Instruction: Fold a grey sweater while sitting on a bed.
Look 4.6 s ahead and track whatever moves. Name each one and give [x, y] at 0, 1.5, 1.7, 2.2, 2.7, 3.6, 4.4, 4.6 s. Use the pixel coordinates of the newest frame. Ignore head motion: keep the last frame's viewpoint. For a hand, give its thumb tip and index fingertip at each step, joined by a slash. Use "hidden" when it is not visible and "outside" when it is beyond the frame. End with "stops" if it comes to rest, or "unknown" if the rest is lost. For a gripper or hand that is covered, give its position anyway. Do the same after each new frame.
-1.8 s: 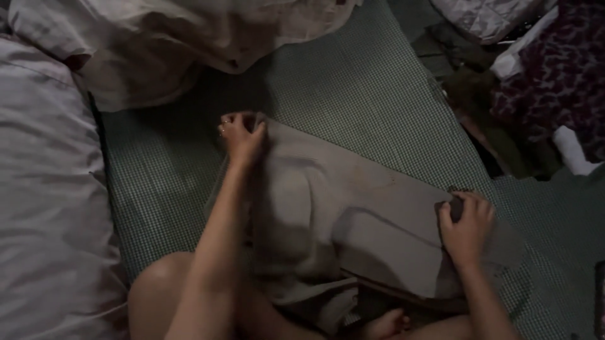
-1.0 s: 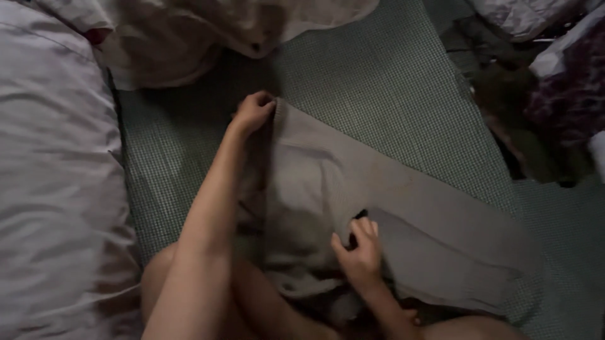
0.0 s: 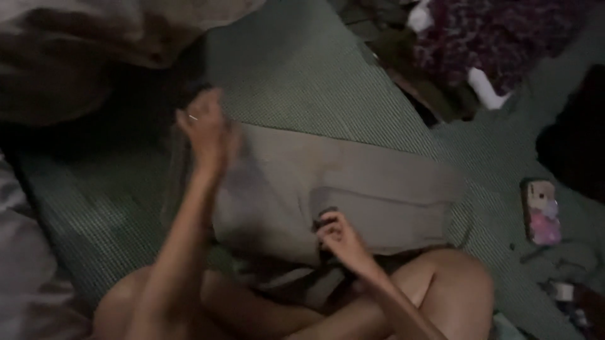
grey knit sweater: [317, 198] [332, 200] [330, 196] [330, 196] [311, 183] [304, 193] [319, 186] [323, 187]
left hand: [231, 122]/[216, 94] [331, 187]/[332, 173] [338, 194]/[338, 173] [316, 201]/[304, 171] [275, 202]/[258, 180] [217, 176]/[226, 183] [216, 159]/[216, 144] [216, 154]/[218, 137]
right hand: [325, 234]/[324, 220] [480, 194]/[485, 194] [432, 177]/[445, 161] [416, 179]/[442, 160] [317, 262]/[324, 244] [355, 292]/[347, 270] [447, 171]/[447, 166] [450, 176]/[451, 174]

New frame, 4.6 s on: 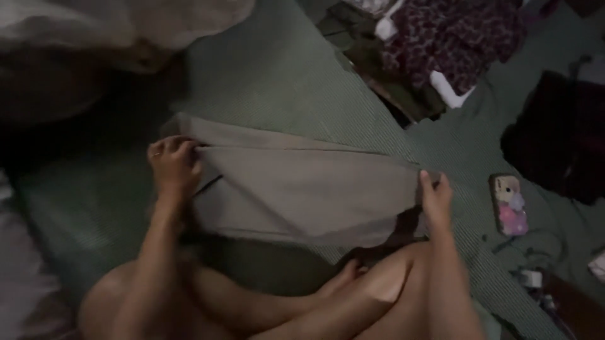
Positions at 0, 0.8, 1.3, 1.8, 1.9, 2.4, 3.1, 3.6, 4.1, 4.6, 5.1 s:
grey knit sweater: [302, 189] [290, 194] [291, 191] [309, 189] [305, 187] [307, 186] [340, 204] [308, 215] [277, 214] [265, 192] [264, 187]
left hand: [194, 162]/[195, 145] [188, 154]/[176, 139] [257, 177]/[245, 147] [325, 204]/[319, 173] [327, 206]/[324, 178] [343, 207]/[331, 180] [419, 202]/[410, 177] [327, 196]/[334, 182] [238, 197]/[230, 173] [209, 188]/[201, 174] [217, 179]/[202, 172]
right hand: [423, 172]/[424, 171] [429, 178]/[434, 163] [370, 175]/[373, 154] [447, 182]/[452, 182] [441, 186]/[445, 188] [416, 181]/[430, 188] [440, 185]/[449, 167] [337, 223]/[340, 190] [311, 228]/[302, 201] [279, 196]/[284, 165] [286, 173]/[286, 149]

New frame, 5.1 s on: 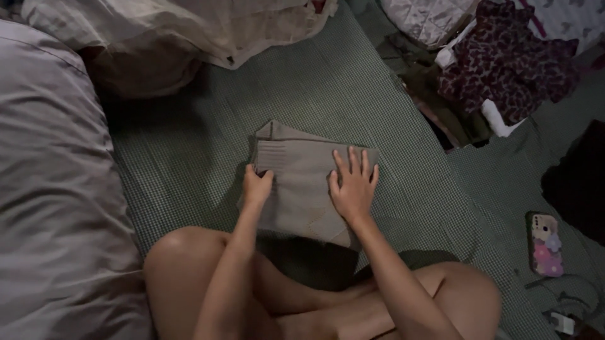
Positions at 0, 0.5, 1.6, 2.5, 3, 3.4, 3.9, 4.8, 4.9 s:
grey knit sweater: [307, 187] [310, 188] [380, 146] [352, 194] [348, 201] [351, 207] stops
left hand: [270, 171]/[258, 164] [321, 190]/[312, 163] [312, 158]/[323, 157] [316, 212]/[297, 204] [301, 234]/[293, 223] [354, 211]/[352, 184] [346, 223]/[348, 199] stops
right hand: [333, 173]/[336, 153] [338, 174]/[353, 153] [366, 232]/[371, 205] [385, 227]/[402, 225] [388, 255]/[401, 242] [360, 212]/[376, 188] [356, 225]/[362, 203] stops

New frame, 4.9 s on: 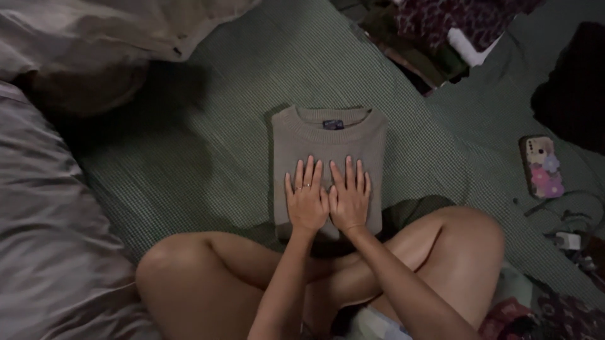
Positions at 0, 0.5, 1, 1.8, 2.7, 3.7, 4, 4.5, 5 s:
left hand: [322, 188]/[318, 162] [321, 185]/[317, 160] [321, 185]/[314, 159] [319, 184]/[313, 160] [318, 187]/[313, 161] [319, 186]/[314, 162] [320, 186]/[315, 163] [322, 186]/[317, 163] [324, 172]/[317, 149]
right hand: [333, 188]/[335, 163] [332, 184]/[333, 161] [331, 184]/[331, 161] [330, 182]/[331, 161] [330, 183]/[329, 162] [331, 185]/[330, 163] [331, 185]/[330, 163] [333, 184]/[333, 164] [334, 164]/[338, 141]

